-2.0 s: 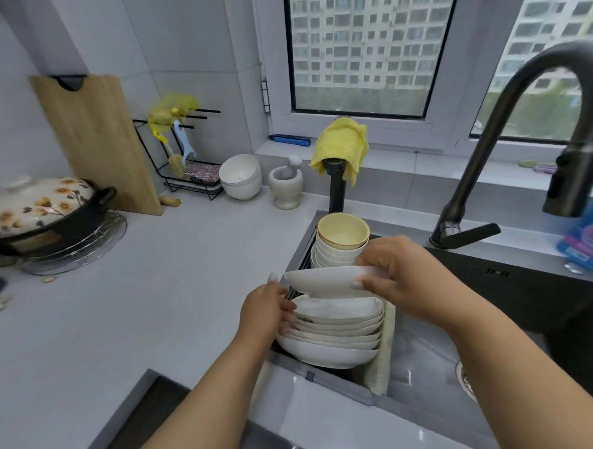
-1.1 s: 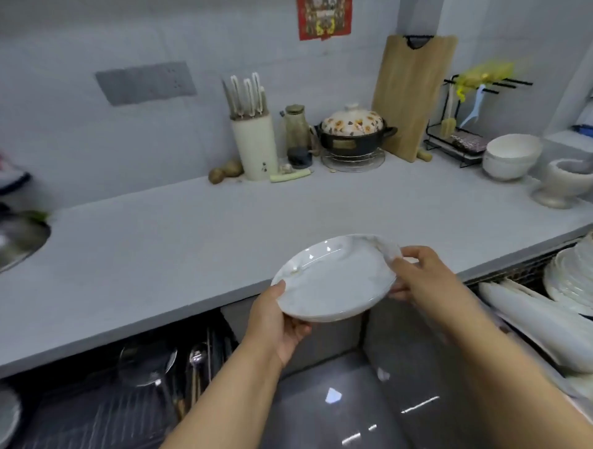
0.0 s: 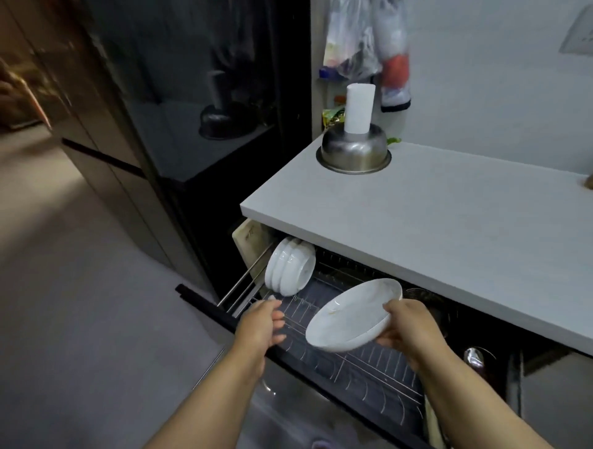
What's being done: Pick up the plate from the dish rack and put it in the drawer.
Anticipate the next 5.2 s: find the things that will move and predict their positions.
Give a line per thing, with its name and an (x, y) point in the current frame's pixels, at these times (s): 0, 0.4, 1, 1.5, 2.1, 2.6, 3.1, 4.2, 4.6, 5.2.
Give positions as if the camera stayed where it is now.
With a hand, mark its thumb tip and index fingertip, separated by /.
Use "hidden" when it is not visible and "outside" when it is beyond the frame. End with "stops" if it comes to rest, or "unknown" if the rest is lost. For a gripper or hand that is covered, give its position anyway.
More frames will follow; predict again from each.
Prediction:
white plate: (353, 315) (324, 296) (315, 282) (304, 278) (300, 273) (301, 272) (301, 272) hidden hidden hidden
left hand: (274, 302)/(282, 302) (268, 282)/(271, 287) (268, 288)/(261, 276) (265, 291)/(262, 283) (265, 293)/(264, 283) (271, 290)/(270, 277) (364, 299)/(368, 281) outside unknown
right hand: (387, 307)/(379, 311) (339, 286)/(342, 290) (320, 270)/(335, 272) (305, 257)/(313, 267) (299, 261)/(316, 262) (322, 281)/(325, 285) (412, 305)/(414, 308) unknown

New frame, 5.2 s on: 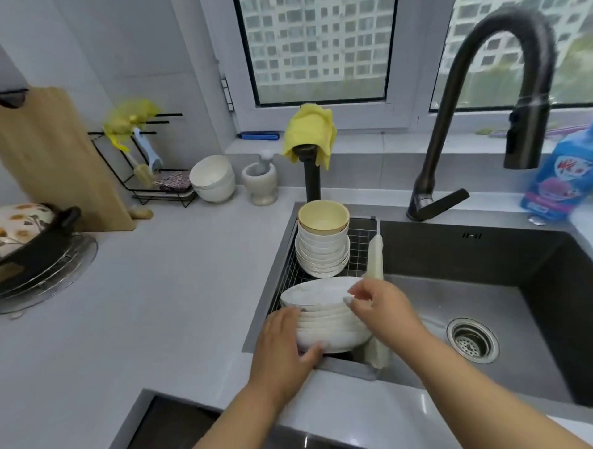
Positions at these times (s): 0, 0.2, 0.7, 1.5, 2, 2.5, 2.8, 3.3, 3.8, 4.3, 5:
white plate with a small emblem: (324, 293) (324, 293) (320, 289) (322, 284) (319, 279) (317, 270) (319, 261) (303, 281) (265, 391) outside hidden
left hand: (326, 342)/(304, 305) (309, 319)/(305, 309) (305, 303)/(305, 303) (301, 299)/(305, 299) (302, 302)/(304, 306) (301, 309)/(304, 313) (303, 309)/(305, 311) (254, 266)/(279, 287) outside/(229, 424) unknown
right hand: (346, 295)/(347, 292) (324, 295)/(330, 288) (317, 292)/(332, 303) (316, 277)/(322, 280) (314, 262)/(325, 268) (315, 257)/(325, 262) (324, 247)/(334, 254) (304, 270)/(321, 276) (315, 359)/(314, 343) outside unknown

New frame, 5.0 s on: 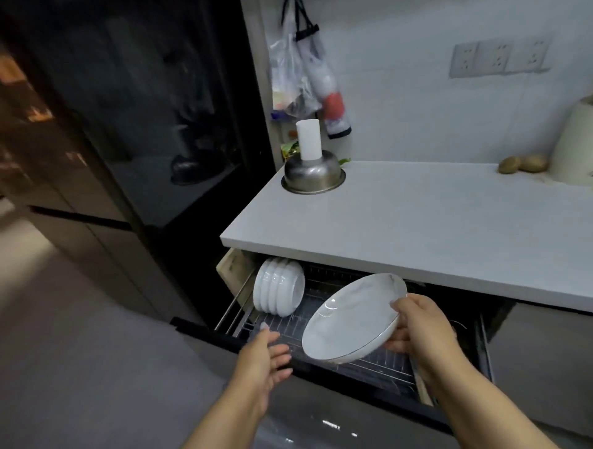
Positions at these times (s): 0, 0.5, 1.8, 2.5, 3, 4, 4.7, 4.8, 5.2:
white plate with a small emblem: (354, 318) (318, 315) (302, 298) (299, 293) stops
left hand: (266, 325)/(282, 334) (226, 312)/(236, 315) (258, 311)/(252, 302) (255, 313)/(253, 310) (261, 312)/(257, 301) (472, 356)/(471, 342) outside outside outside
right hand: (394, 307)/(387, 302) (328, 299)/(328, 303) (295, 277)/(299, 285) (288, 280)/(303, 282) (290, 292)/(294, 296) (561, 346)/(560, 352) outside unknown

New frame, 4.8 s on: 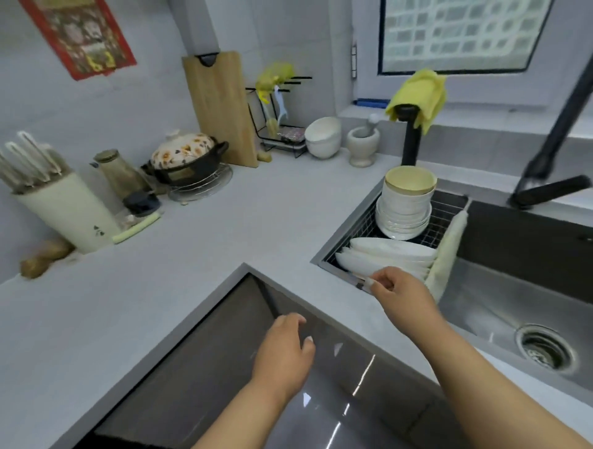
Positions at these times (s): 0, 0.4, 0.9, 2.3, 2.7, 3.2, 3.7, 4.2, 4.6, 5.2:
white plate: (394, 248) (394, 248) (388, 242) (398, 216) (390, 219) (310, 263) (87, 413) outside outside outside
left hand: (309, 330)/(307, 316) (360, 279)/(348, 255) (366, 246)/(365, 253) (379, 241)/(363, 257) (345, 220)/(342, 242) (272, 280)/(283, 275) outside outside unknown
right hand: (369, 277)/(370, 283) (403, 249)/(405, 253) (388, 252)/(391, 259) (413, 201)/(422, 209) (410, 203)/(420, 209) (334, 239)/(347, 260) (125, 366)/(132, 362) outside outside outside

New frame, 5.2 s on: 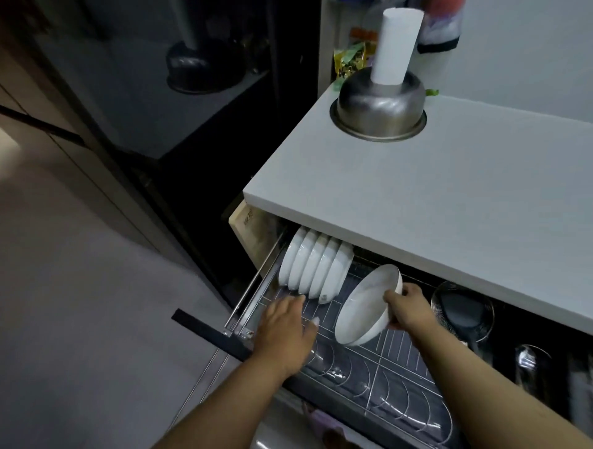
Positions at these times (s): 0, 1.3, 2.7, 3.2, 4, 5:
white plate: (368, 305) (347, 285) (347, 278) stops
left hand: (315, 313)/(301, 288) (321, 316)/(302, 281) (466, 412)/(453, 373) outside unknown
right hand: (386, 297)/(389, 293) (342, 251)/(349, 257) outside outside unknown

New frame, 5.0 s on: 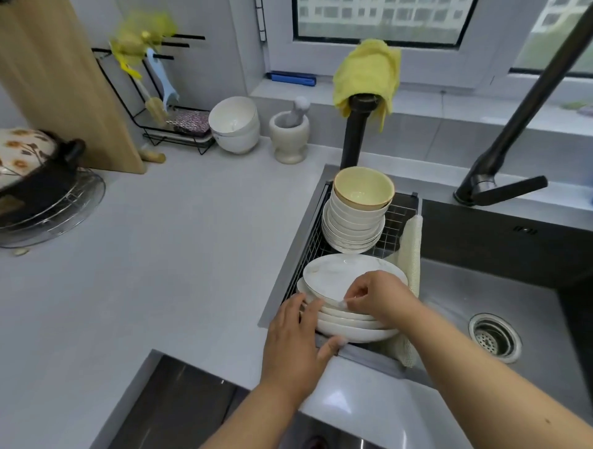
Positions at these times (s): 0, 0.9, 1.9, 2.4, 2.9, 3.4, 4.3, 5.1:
white plate: (352, 280) (345, 267) (357, 278) (377, 318) outside hidden hidden hidden
left hand: (345, 334)/(321, 297) (348, 341)/(322, 297) (343, 333)/(325, 294) (286, 306)/(312, 317) outside unknown
right hand: (340, 300)/(345, 301) (353, 271)/(353, 267) (370, 278)/(379, 274) (409, 354)/(412, 350) outside unknown

